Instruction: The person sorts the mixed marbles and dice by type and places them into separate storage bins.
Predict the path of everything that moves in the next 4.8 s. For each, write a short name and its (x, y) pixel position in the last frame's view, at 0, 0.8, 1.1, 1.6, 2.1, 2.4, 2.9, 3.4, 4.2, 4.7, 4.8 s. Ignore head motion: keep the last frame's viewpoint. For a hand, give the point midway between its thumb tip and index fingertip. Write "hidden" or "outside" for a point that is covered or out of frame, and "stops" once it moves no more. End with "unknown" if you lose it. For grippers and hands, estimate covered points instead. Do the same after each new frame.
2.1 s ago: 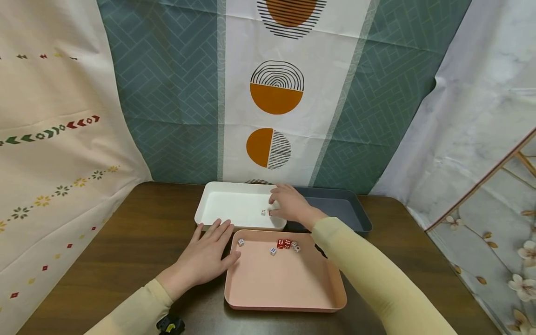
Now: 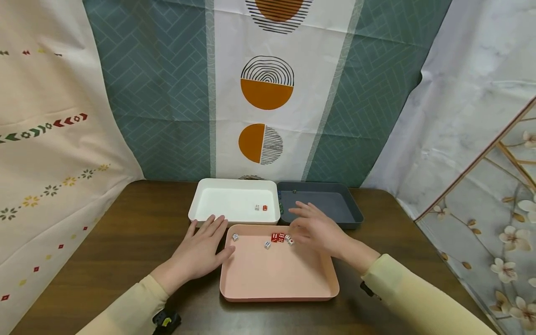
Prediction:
small white die: (291, 241) (291, 241) (291, 241) (291, 243) (291, 243) (291, 244) (292, 244) (292, 245) (295, 238) (293, 227) (292, 225)
right hand: (290, 237) (291, 244) (290, 246) (288, 247) (288, 247) (289, 248) (290, 250) (290, 250) (293, 242) (292, 232) (291, 230)

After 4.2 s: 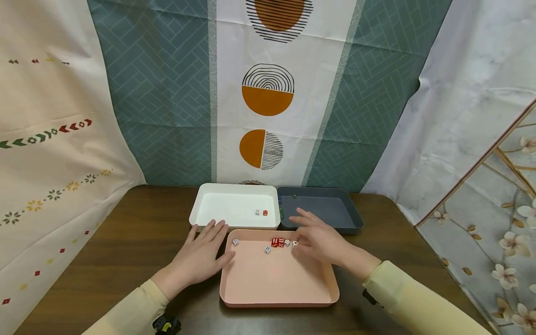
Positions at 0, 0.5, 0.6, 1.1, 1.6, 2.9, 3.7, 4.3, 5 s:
small white die: (295, 243) (293, 232) (292, 230) (284, 220) (274, 214) (258, 206) (252, 206) (250, 206) (248, 209)
right hand: (293, 247) (292, 237) (291, 235) (283, 225) (273, 218) (257, 210) (250, 210) stops

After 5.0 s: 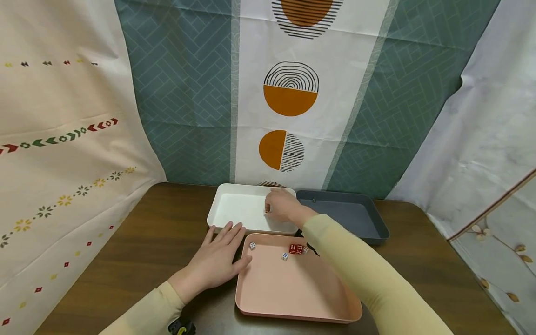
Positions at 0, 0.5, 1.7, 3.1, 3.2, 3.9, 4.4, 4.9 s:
right hand: (265, 215) (265, 215) (280, 219) (301, 236) (302, 238) (307, 249) (305, 251) (304, 254)

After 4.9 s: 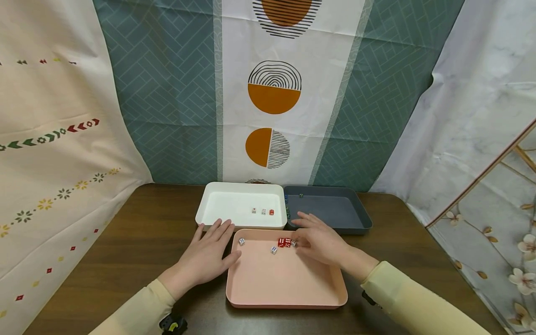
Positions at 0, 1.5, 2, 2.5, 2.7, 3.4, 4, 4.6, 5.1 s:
small white die: (294, 244) (297, 246) (298, 243) (299, 235) (299, 232) (292, 222) (280, 215) (269, 208) (260, 207)
right hand: (292, 247) (295, 248) (296, 247) (298, 239) (297, 236) (292, 227) (280, 219) (267, 212) (259, 209)

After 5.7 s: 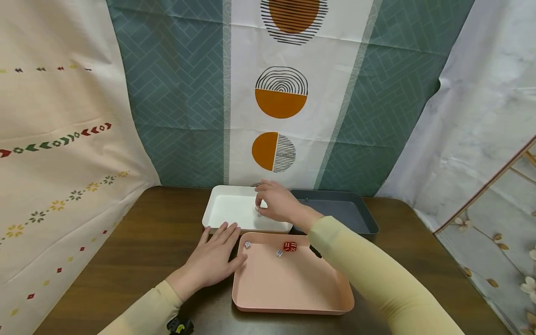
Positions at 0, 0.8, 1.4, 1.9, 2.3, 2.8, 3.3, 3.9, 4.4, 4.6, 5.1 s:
right hand: (256, 210) (252, 209) (250, 210) (249, 212) (249, 213) (249, 213) (253, 210) (261, 209) (265, 211) (266, 213) (276, 223)

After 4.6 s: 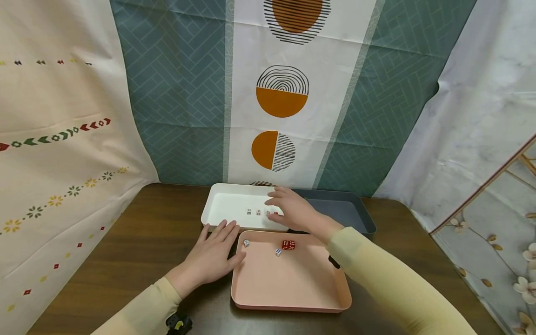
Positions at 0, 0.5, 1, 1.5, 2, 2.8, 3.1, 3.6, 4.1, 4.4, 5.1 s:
right hand: (265, 212) (275, 221) (281, 229) (287, 241) (288, 246) (290, 250) (290, 251) (290, 251) (289, 249) (290, 250) (292, 241)

